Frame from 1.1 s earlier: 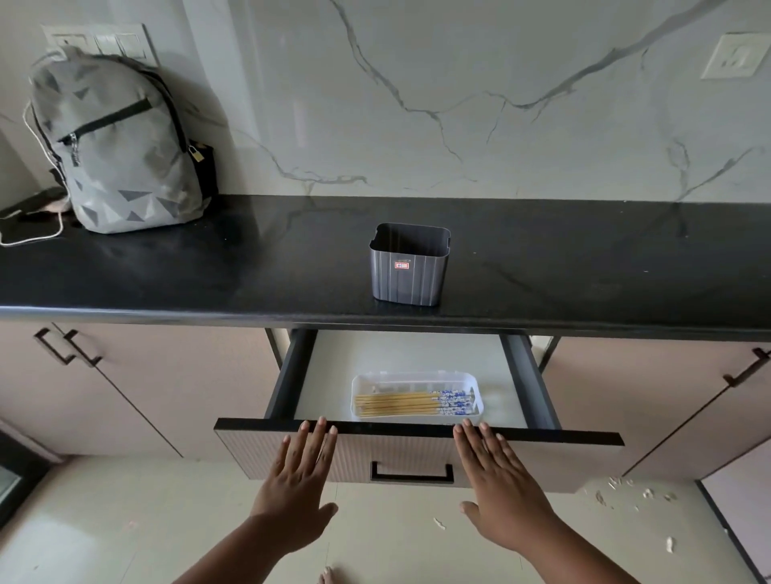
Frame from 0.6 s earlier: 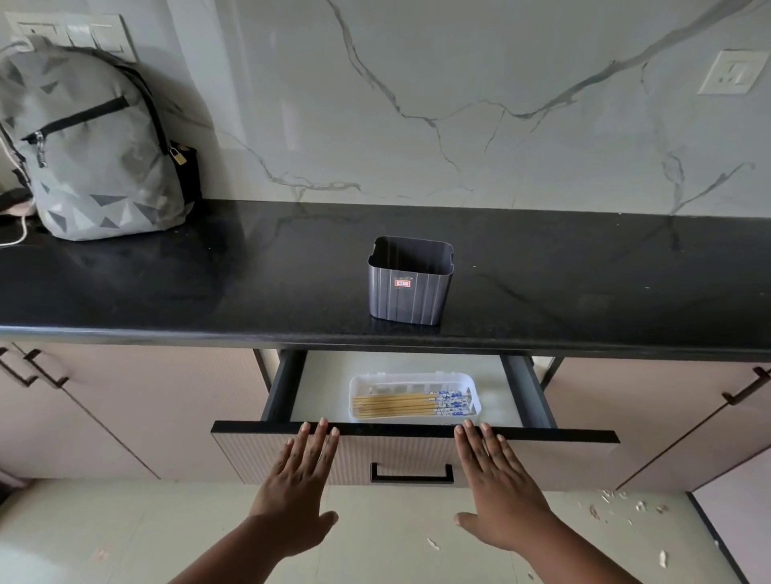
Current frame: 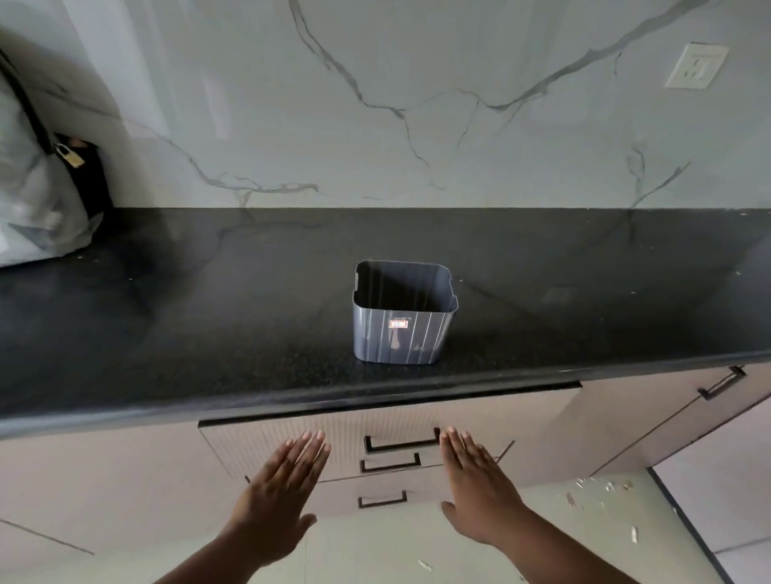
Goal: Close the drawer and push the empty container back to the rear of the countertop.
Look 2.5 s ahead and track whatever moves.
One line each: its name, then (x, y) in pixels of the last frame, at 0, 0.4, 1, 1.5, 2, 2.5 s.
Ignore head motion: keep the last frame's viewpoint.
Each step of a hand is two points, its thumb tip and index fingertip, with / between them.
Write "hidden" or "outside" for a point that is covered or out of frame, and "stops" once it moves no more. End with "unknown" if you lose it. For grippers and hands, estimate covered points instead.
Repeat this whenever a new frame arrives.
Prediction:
pink ribbed drawer with black handle: (401, 432) (398, 425) (433, 390) hidden hidden hidden
dark gray ribbed plastic container: (404, 312) (404, 312) (404, 312) (407, 311) (370, 218) (364, 246)
left hand: (315, 539)/(317, 454) (332, 494)/(324, 426) (409, 354)/(418, 397) (359, 247)/(385, 274) (333, 153)/(360, 182) (340, 209)/(343, 217)
right hand: (437, 489)/(444, 425) (460, 458)/(441, 430) (471, 400)/(448, 399) (453, 255)/(431, 271) (411, 165)/(399, 194) (398, 206)/(404, 227)

